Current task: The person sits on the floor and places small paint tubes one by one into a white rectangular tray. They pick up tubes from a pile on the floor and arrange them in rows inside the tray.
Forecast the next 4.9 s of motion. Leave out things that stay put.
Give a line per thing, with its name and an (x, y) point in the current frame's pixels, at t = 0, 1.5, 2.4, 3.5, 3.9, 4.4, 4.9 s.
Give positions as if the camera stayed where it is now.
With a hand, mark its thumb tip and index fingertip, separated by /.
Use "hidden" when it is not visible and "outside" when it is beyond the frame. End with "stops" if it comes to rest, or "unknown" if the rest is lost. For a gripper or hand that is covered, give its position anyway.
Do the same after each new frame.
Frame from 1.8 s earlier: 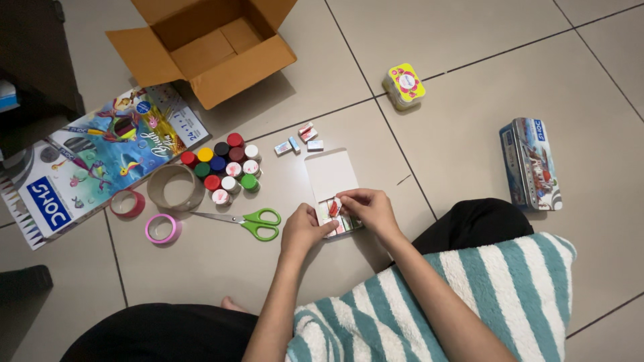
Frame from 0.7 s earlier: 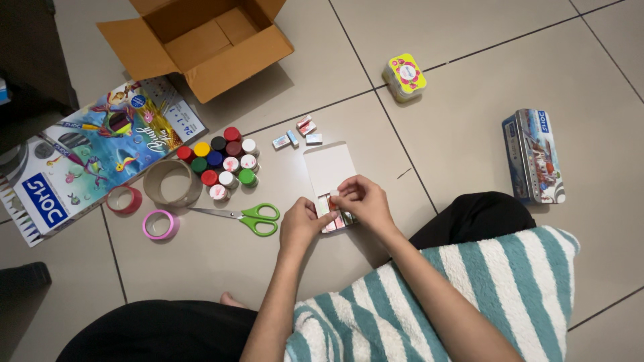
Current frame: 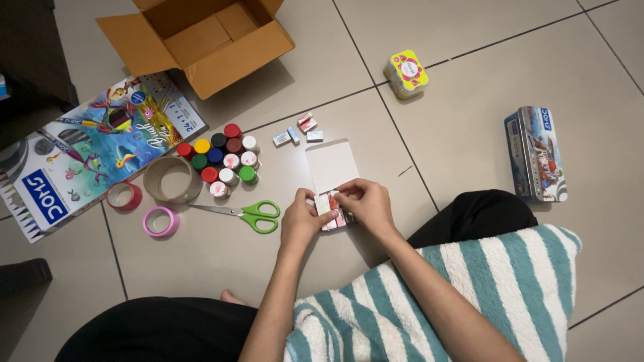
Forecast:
red and white eraser: (305, 120) (305, 120) hidden (331, 203) (333, 195) stops
red and white eraser: (309, 125) (309, 125) hidden (345, 202) (354, 195) (354, 197) (354, 201)
left hand: (337, 215)/(313, 202) (339, 217)/(320, 196) (339, 219)/(323, 197) (349, 208)/(343, 199) (333, 195)/(335, 181) (340, 201)/(336, 190) (339, 205)/(335, 191)
right hand: (339, 197)/(342, 191) (342, 210)/(338, 203) (301, 125)/(300, 118) (350, 214)/(347, 197) (354, 205)/(356, 175) (355, 206)/(352, 180) (353, 208)/(351, 184)

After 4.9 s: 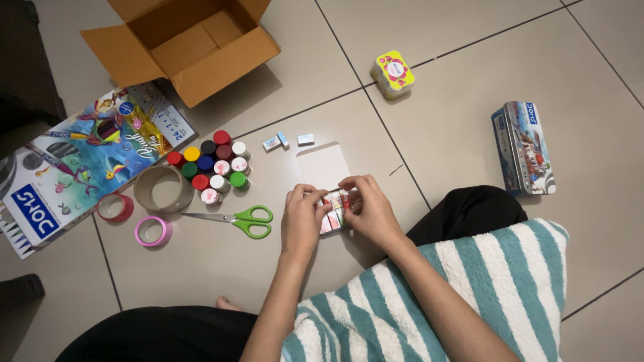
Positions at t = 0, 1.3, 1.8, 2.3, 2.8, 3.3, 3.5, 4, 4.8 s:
red and white eraser: (346, 202) (342, 213) (343, 216) (338, 220) stops
blue and white eraser: (283, 140) (283, 140) (283, 140) (283, 140) (283, 140) (283, 140) (283, 140) (279, 134) (283, 123)
left hand: (330, 207)/(326, 193) (329, 207)/(319, 196) (329, 207)/(319, 196) (329, 206)/(319, 198) (310, 191)/(307, 186) (312, 191)/(309, 183) (312, 192)/(310, 183) (312, 193)/(310, 184) (307, 191)/(303, 180)
right hand: (345, 209)/(342, 185) (348, 216)/(341, 198) (357, 214)/(341, 201) (355, 209)/(343, 196) (338, 187)/(336, 178) (299, 143)/(298, 131) (297, 143)/(298, 130) (284, 142)/(273, 124) (289, 138)/(281, 114)

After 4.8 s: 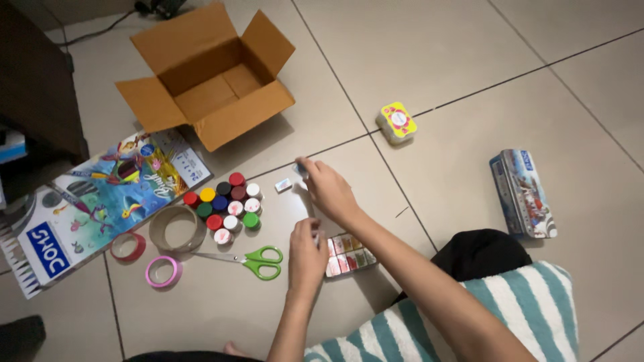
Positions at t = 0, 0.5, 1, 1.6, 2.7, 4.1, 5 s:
blue and white eraser: hidden hidden (379, 239) (376, 241) hidden (373, 221) (364, 237)
blue and white eraser: (301, 168) (322, 201) (342, 233) (351, 236) (354, 243) (351, 235) (351, 235)
left hand: (322, 232)/(318, 221) (348, 233)/(347, 219) (336, 237)/(335, 231) (344, 240)/(342, 240) (352, 273)/(346, 233) (353, 275)/(353, 236) (353, 269)/(358, 239)
right hand: (306, 182)/(299, 160) (358, 248)/(352, 224) (369, 247)/(375, 228) (358, 239)/(357, 232) (362, 240)/(363, 231) (365, 229)/(371, 206) (367, 235)/(366, 226)

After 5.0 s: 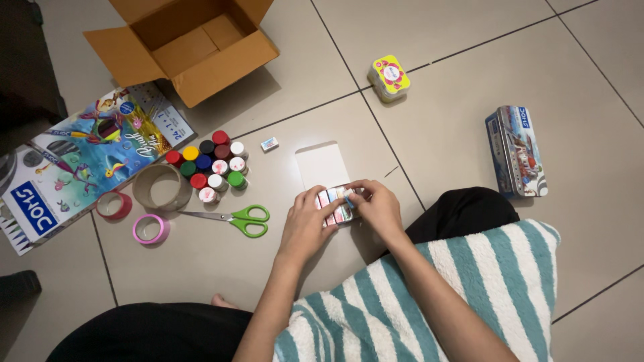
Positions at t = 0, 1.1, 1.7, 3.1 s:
blue and white eraser: (348, 198) (348, 211) stops
left hand: (337, 230)/(342, 200) (336, 231)/(337, 201) (336, 231)/(336, 202) (283, 167)/(282, 155)
right hand: (351, 196)/(351, 188) (348, 207)/(353, 202) (348, 208)/(351, 201) (352, 197)/(352, 195)

